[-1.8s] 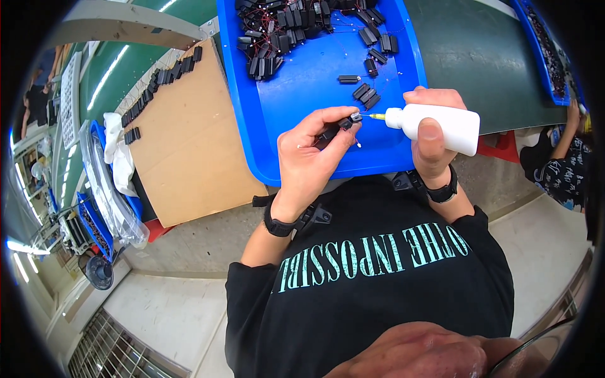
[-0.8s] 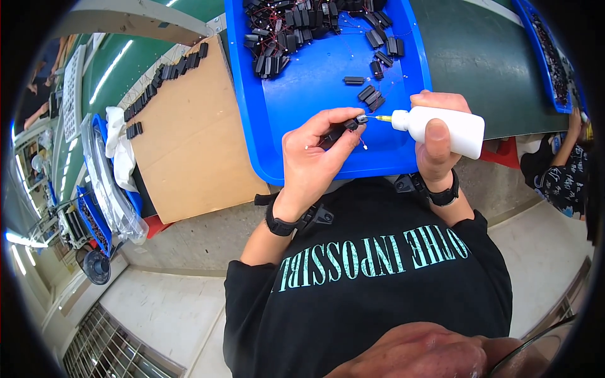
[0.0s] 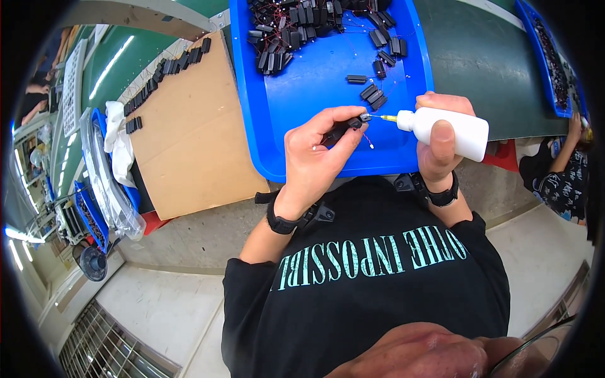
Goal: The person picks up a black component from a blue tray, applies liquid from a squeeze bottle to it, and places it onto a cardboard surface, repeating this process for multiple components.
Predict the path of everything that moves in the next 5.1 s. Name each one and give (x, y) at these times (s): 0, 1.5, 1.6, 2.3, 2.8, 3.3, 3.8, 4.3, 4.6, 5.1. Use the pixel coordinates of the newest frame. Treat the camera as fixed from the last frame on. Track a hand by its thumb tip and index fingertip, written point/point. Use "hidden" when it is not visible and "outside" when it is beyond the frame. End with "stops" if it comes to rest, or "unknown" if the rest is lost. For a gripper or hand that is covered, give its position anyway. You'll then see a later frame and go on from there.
white squeeze bottle with needle tip: (446, 131) (444, 152) (441, 149) (437, 143) (446, 143) (437, 148) (473, 131) (430, 110) (484, 136) (449, 144)
black wired component: (357, 121) (355, 121) (357, 121) (357, 121) (356, 121) (357, 121) (352, 120) (365, 123) (343, 126) (324, 123)
black wired component: (335, 134) (366, 116) (367, 115) (367, 116) (367, 117) (368, 116) (364, 115) (383, 120) (362, 113) (335, 115)
left hand: (357, 128)/(359, 110) (365, 128)/(362, 112) (365, 128)/(362, 112) (366, 130)/(361, 111) (366, 130)/(361, 111) (366, 129)/(361, 111) (363, 128)/(360, 111) (376, 130)/(375, 113) (368, 123)/(364, 107) (339, 121)/(335, 108)
right hand: (440, 129)/(425, 97) (438, 172)/(423, 113) (432, 163)/(419, 110) (422, 152)/(416, 107) (433, 151)/(421, 107) (420, 159)/(411, 112) (475, 148)/(477, 91) (398, 106)/(434, 64) (458, 123)/(483, 94) (425, 152)/(432, 103)

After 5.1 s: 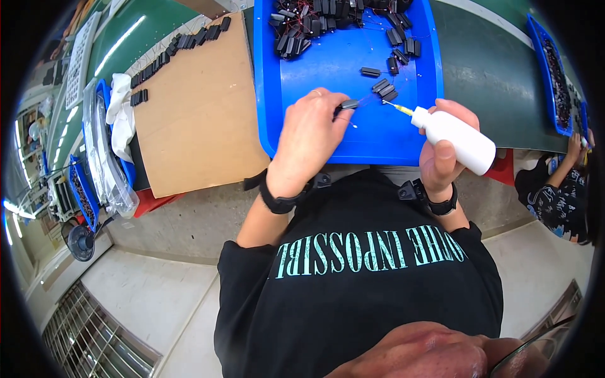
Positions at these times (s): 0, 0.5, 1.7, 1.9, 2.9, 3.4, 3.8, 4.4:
white squeeze bottle with needle tip: (458, 141) (461, 136) (436, 132) (437, 132) (464, 132) (456, 123) (461, 124) (450, 118)
black wired component: (337, 112) (312, 98) (348, 111) (356, 115) (324, 97) (322, 96) (175, 96) (156, 83)
black wired component: (350, 104) (328, 100) (330, 91) (330, 91) (331, 96) (327, 91) (179, 89) hidden
left hand: (352, 111)/(349, 98) (318, 108)/(315, 98) unknown
right hand: (436, 145)/(444, 102) (446, 139)/(443, 99) (412, 139)/(410, 98) (407, 134)/(411, 99) (458, 139)/(440, 96) (446, 134)/(427, 95) (459, 130)/(438, 96) (445, 124)/(426, 96)

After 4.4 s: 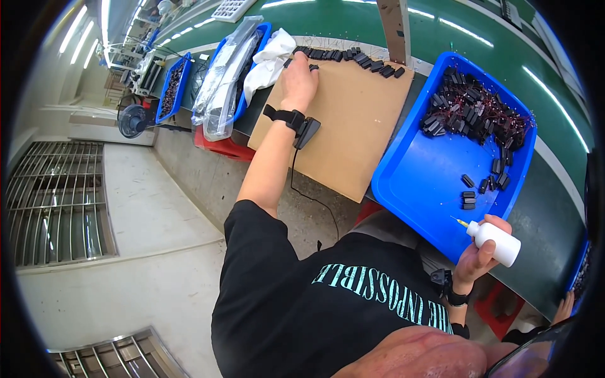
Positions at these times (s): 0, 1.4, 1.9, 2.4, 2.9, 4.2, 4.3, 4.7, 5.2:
white squeeze bottle with needle tip: (495, 243) (490, 241) (513, 235) (511, 241) (473, 261) hidden hidden (515, 246) (514, 245)
pair of black wired components: (468, 180) (468, 180) (468, 180) (468, 180) hidden (456, 194) (455, 193) (451, 182) (440, 187)
left hand: (316, 71)/(304, 60) (317, 71)/(305, 68) (422, 155)/(418, 159) (467, 215)/(471, 212) (462, 187)/(449, 194) (443, 194)/(448, 195) (441, 195)/(447, 196) (448, 170)/(460, 173) (432, 180)/(445, 180)
right hand: (490, 243)/(490, 219) (483, 240)/(486, 218) (519, 242)/(504, 214) (518, 243)/(502, 216) (457, 261)/(494, 232) unknown

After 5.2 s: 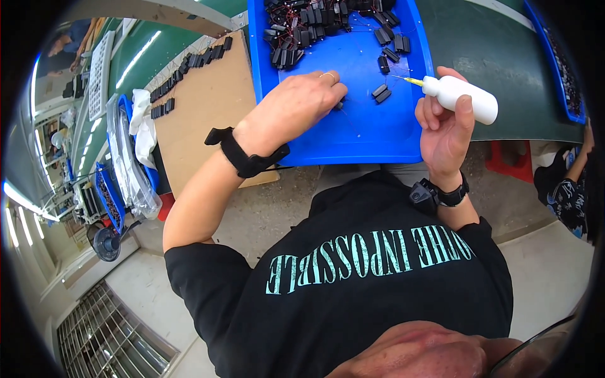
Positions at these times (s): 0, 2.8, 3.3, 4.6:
white squeeze bottle with needle tip: (464, 99) hidden (453, 122) (445, 119)
pair of black wired components: (338, 103) hidden (366, 108) (369, 109)

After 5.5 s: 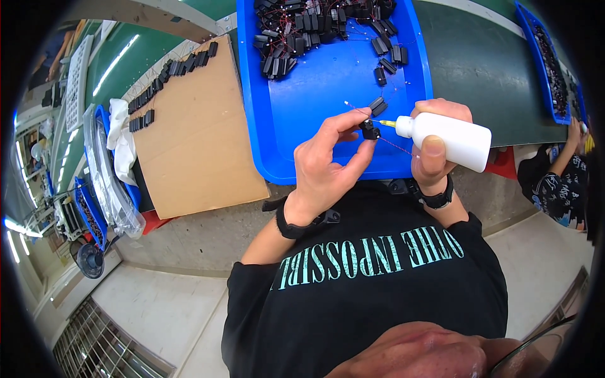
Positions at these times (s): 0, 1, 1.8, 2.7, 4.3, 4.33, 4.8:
white squeeze bottle with needle tip: (448, 140) (457, 141) (465, 124) (488, 115) (452, 150) stops
pair of black wired components: (370, 129) (365, 122) (178, 111) (158, 112) stops
pair of black wired components: (378, 106) (378, 106) (378, 106) (378, 106) (364, 126) stops
left hand: (366, 140)/(360, 114) (365, 136)/(355, 112) (188, 113)/(178, 110) (348, 107)/(341, 97) (368, 140)/(358, 117) stops
right hand: (424, 141)/(427, 99) (440, 147)/(434, 105) (457, 131)/(438, 95) (500, 121)/(462, 86) (428, 156)/(431, 108) (428, 155)/(431, 107) (433, 148)/(431, 107)

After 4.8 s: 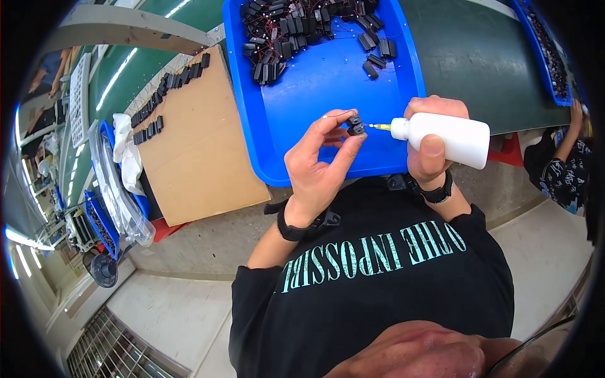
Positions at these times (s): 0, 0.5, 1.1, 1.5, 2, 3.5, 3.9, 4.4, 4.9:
white squeeze bottle with needle tip: (445, 138) (444, 137) (453, 130) (445, 133) hidden (462, 119) (454, 123) (476, 121) (474, 116)
pair of black wired components: (355, 125) (355, 126) (357, 128) (358, 129) (359, 129) (179, 123) (166, 112) (167, 119) (167, 119)
pair of black wired components: (373, 66) (373, 66) (373, 66) (373, 66) (373, 66) (373, 66) (373, 66) (378, 72) (354, 95)
left hand: (362, 138)/(349, 115) (361, 137)/(349, 115) (362, 139)/(351, 116) (362, 140)/(353, 116) (362, 141)/(353, 117) (198, 118)/(187, 114) (174, 110)/(165, 117) (359, 75)/(375, 61) (321, 106)/(324, 83)
right hand: (424, 141)/(421, 99) (421, 141)/(420, 98) (438, 136)/(429, 92) (425, 137)/(422, 94) unknown

